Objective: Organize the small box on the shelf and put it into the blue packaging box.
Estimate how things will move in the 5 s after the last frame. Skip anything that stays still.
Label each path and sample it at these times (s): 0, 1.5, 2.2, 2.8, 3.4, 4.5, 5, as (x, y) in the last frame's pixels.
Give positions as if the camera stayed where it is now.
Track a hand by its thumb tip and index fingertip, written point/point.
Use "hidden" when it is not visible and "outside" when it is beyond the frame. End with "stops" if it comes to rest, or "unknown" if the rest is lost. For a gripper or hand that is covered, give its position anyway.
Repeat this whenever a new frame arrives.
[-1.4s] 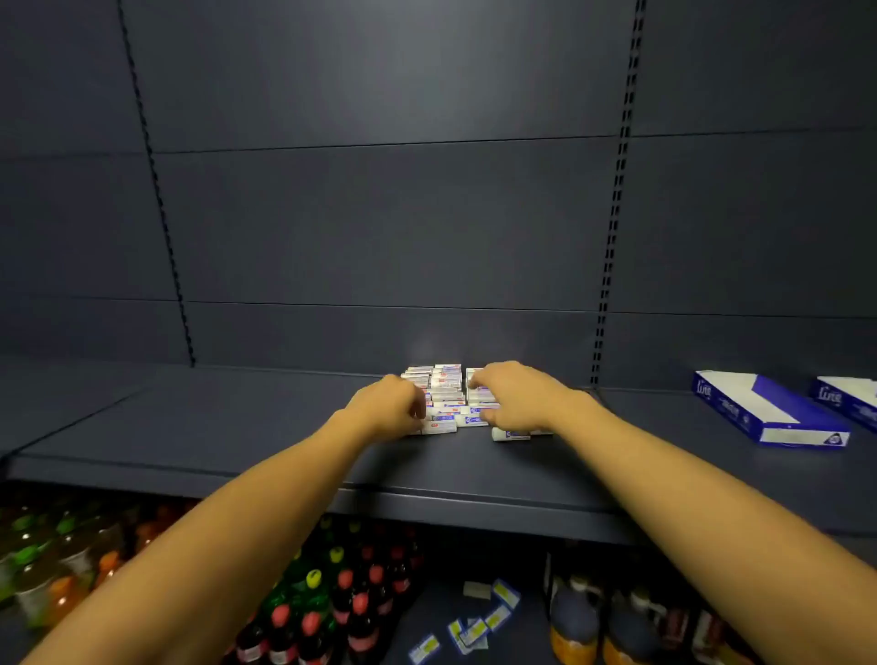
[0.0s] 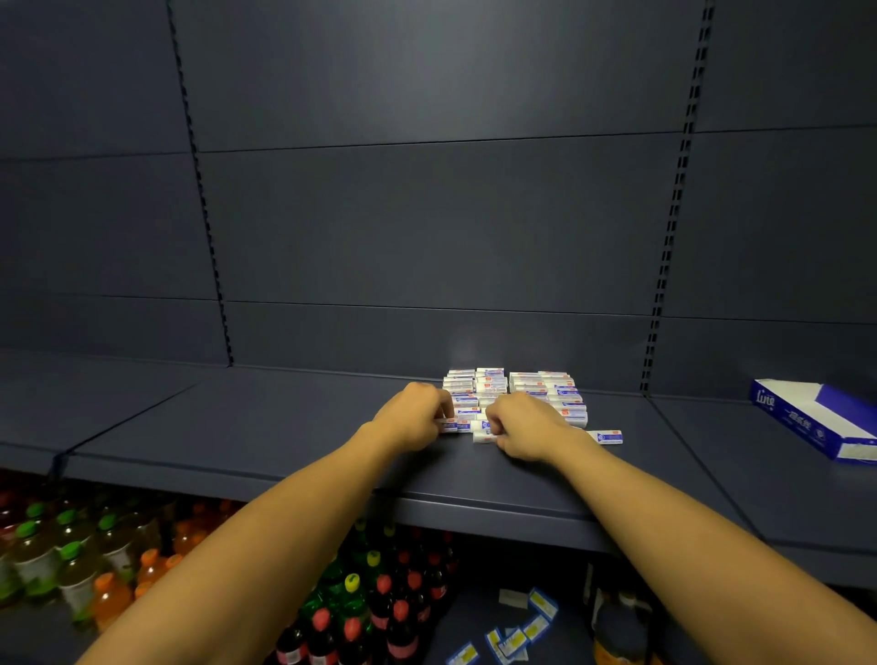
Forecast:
small white box with blue label: (454, 426) (740, 449) (818, 436) (802, 388) (797, 381) (781, 393) (782, 398)
small white box with blue label: (484, 426) (835, 474) outside (874, 394) (839, 385) (816, 391) (805, 397)
left hand: (433, 423)/(445, 415) (720, 448)/(740, 449) (814, 438)/(818, 431) (800, 387)/(803, 380) (799, 381)/(796, 377) (771, 388)/(771, 387) (766, 387)/(769, 386)
right hand: (508, 436)/(506, 438) (853, 484)/(832, 473) outside (869, 399)/(860, 387) (833, 391)/(827, 385) (807, 391)/(801, 386) (810, 392)/(802, 391)

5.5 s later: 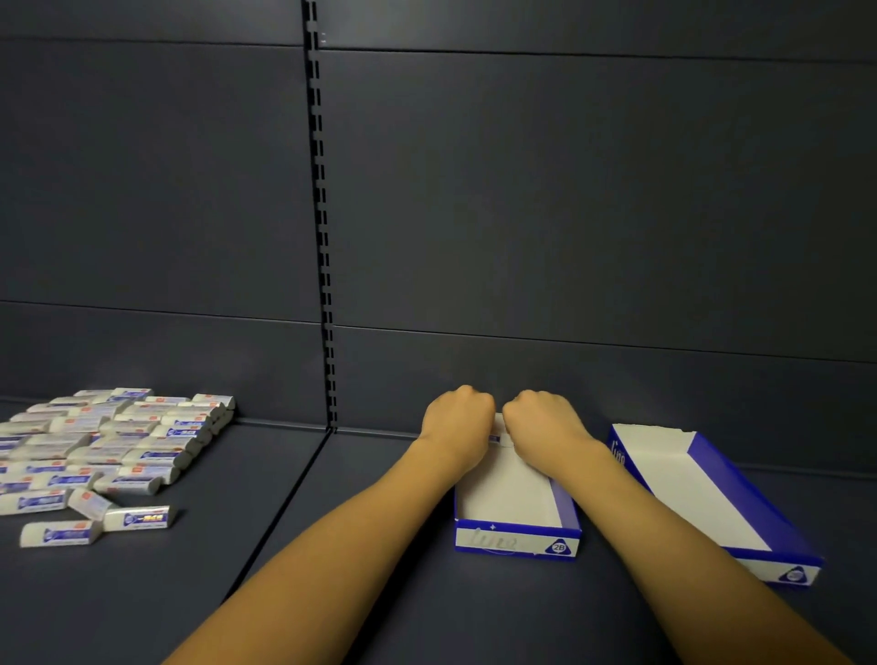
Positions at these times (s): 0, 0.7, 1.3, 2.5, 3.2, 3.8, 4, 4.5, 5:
small white box with blue label: (500, 439) (523, 440) stops
small white box with blue label: hidden hidden hidden outside outside outside outside outside (93, 460)
small white box with blue label: hidden hidden hidden (28, 503) (28, 503) outside outside outside (104, 476)
left hand: (467, 420)/(476, 420) (472, 421)/(480, 425) (365, 424)/(370, 423) outside outside outside outside outside (37, 457)/(70, 446)
right hand: (521, 422)/(516, 422) (521, 425)/(513, 416) (452, 426)/(441, 411) (44, 518)/(46, 498) (1, 466)/outside outside outside outside (80, 493)/(85, 477)

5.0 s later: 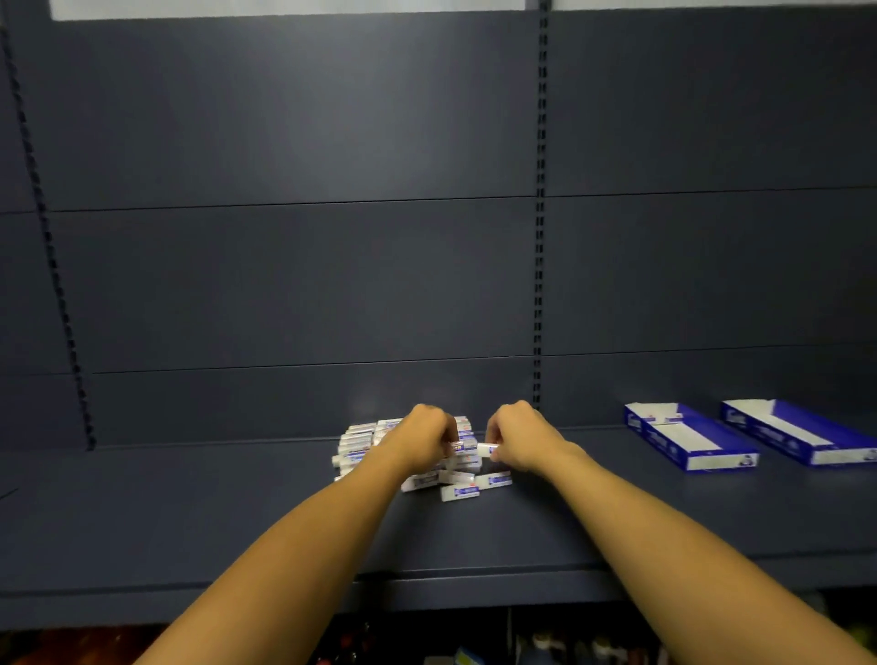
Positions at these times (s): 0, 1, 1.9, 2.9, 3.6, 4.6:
small white box with blue label: (460, 447) (657, 456) (663, 414) (656, 419) (658, 420) (643, 428)
small white box with blue label: (488, 450) (707, 481) (689, 414) (672, 418) (670, 420) (655, 428)
left hand: (444, 444)/(451, 438) (648, 457)/(650, 454) (657, 409)/(657, 406) (646, 412)/(650, 411) (649, 416)/(652, 418) (632, 420)/(634, 419)
right hand: (501, 453)/(492, 447) (720, 483)/(712, 480) (700, 413)/(694, 408) (672, 415)/(665, 411) (672, 417)/(666, 407) (660, 420)/(656, 420)

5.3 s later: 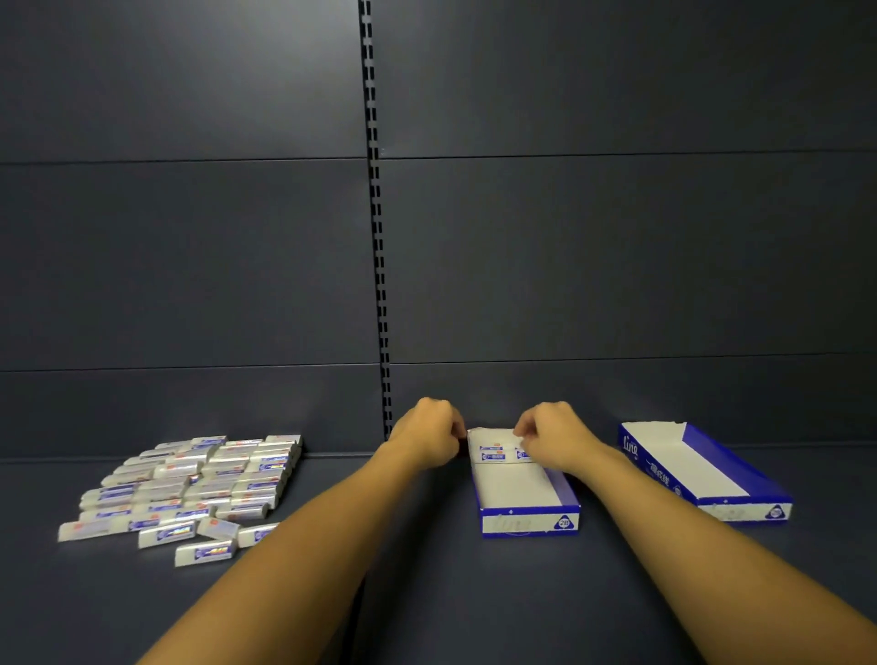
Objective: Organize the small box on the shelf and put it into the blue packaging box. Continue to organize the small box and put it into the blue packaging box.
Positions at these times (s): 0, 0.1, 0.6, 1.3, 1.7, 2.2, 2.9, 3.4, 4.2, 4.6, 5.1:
small white box with blue label: (204, 553) (204, 553) (204, 553) (204, 553) (204, 553) (201, 552) (199, 535) (203, 523) (383, 516) (472, 515) (470, 446)
small white box with blue label: (256, 535) (256, 535) (256, 535) (256, 535) (256, 535) (263, 535) (270, 533) (283, 509) (456, 515) (548, 507) (538, 446)
left hand: (444, 437)/(459, 436) (427, 442)/(443, 440) (359, 480)/(379, 473) (204, 500)/(243, 484) (185, 519)/(211, 507) (205, 561)/(207, 539) (189, 537)/(194, 529) (200, 527)/(201, 523) (384, 519)/(386, 513) (480, 513)/(478, 504) (473, 445)/(474, 438)
right hand: (527, 446)/(515, 435) (516, 445)/(506, 431) (471, 470)/(455, 459) (304, 490)/(298, 471) (263, 518)/(251, 505) (274, 538)/(255, 520) (255, 534)/(258, 522) (276, 508)/(275, 505) (451, 514)/(451, 510) (536, 504)/(535, 498) (531, 446)/(529, 439)

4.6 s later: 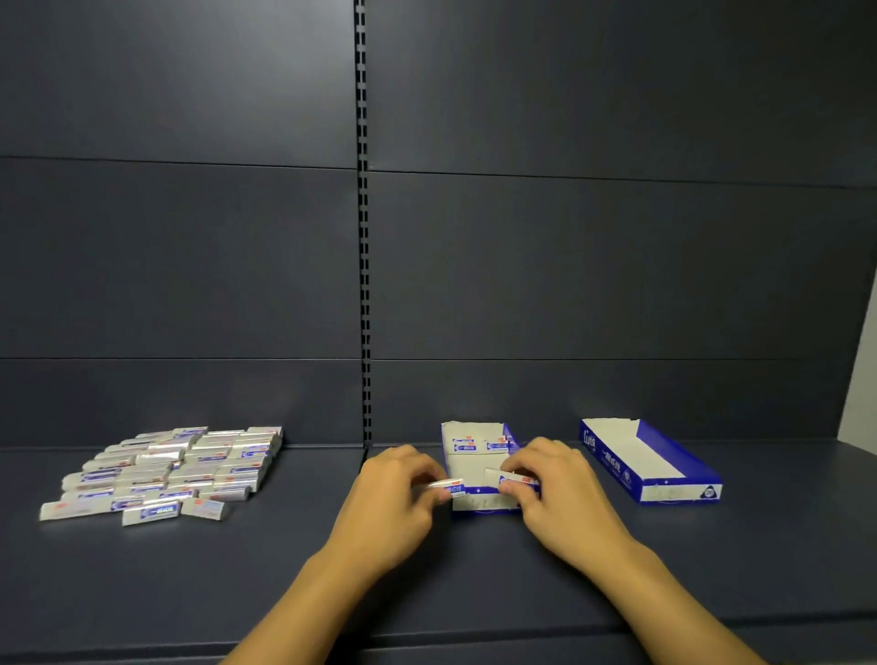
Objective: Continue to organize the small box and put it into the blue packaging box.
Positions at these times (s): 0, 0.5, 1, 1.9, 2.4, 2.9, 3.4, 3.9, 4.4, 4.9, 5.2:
small white box with blue label: (444, 487) (444, 430) (470, 418) (469, 441) (472, 442) (471, 451) stops
small white box with blue label: (511, 480) (505, 434) (506, 417) (490, 440) (492, 445) (490, 451) (490, 456) (498, 456) stops
left hand: (451, 484)/(450, 477) (447, 429)/(449, 423) (472, 412)/(474, 408) (466, 443)/(470, 437) (463, 440)/(469, 440) (456, 445)/(466, 443) (458, 446)/(467, 442) (453, 431)/(466, 421) (384, 463)/(396, 455) (224, 514)/(238, 504) (121, 525)/(142, 513)
right hand: (501, 477)/(500, 473) (499, 432)/(498, 426) (503, 416)/(503, 413) (491, 443)/(484, 432) (489, 444)/(486, 433) (487, 449)/(485, 436) (488, 452)/(487, 447) (491, 436)/(484, 429) (463, 452)/(453, 435) (339, 504)/(338, 479) (251, 514)/(256, 494)

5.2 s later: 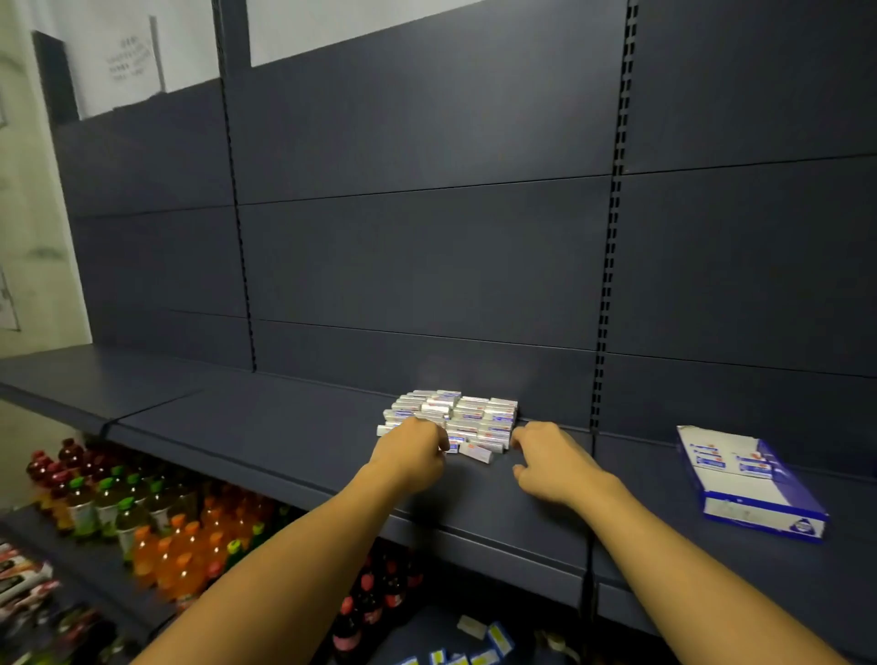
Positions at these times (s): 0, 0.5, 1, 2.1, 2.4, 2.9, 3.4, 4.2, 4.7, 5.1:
small white box with blue label: hidden hidden (429, 402) (401, 399) (440, 417) (532, 452) (638, 484) (680, 446) (699, 438) (703, 436)
small white box with blue label: hidden hidden (483, 427) (437, 419) (470, 424) (586, 480) (750, 547) (810, 502) (778, 467) (754, 446)
left hand: (438, 448)/(445, 444) (410, 441)/(419, 438) (441, 445)/(445, 439) (390, 399)/(397, 394) (424, 414)/(434, 413) (516, 447)/(526, 446) (630, 484)/(638, 479) (673, 446)/(680, 443) (693, 435)/(704, 430) (697, 431)/(707, 429)
right hand: (521, 463)/(520, 449) (487, 458)/(482, 450) (496, 433)/(489, 423) (443, 418)/(443, 414) (477, 423)/(477, 417) (592, 482)/(595, 475) (753, 551)/(755, 535) (810, 503)/(802, 489) (778, 468)/(773, 456) (751, 448)/(747, 437)

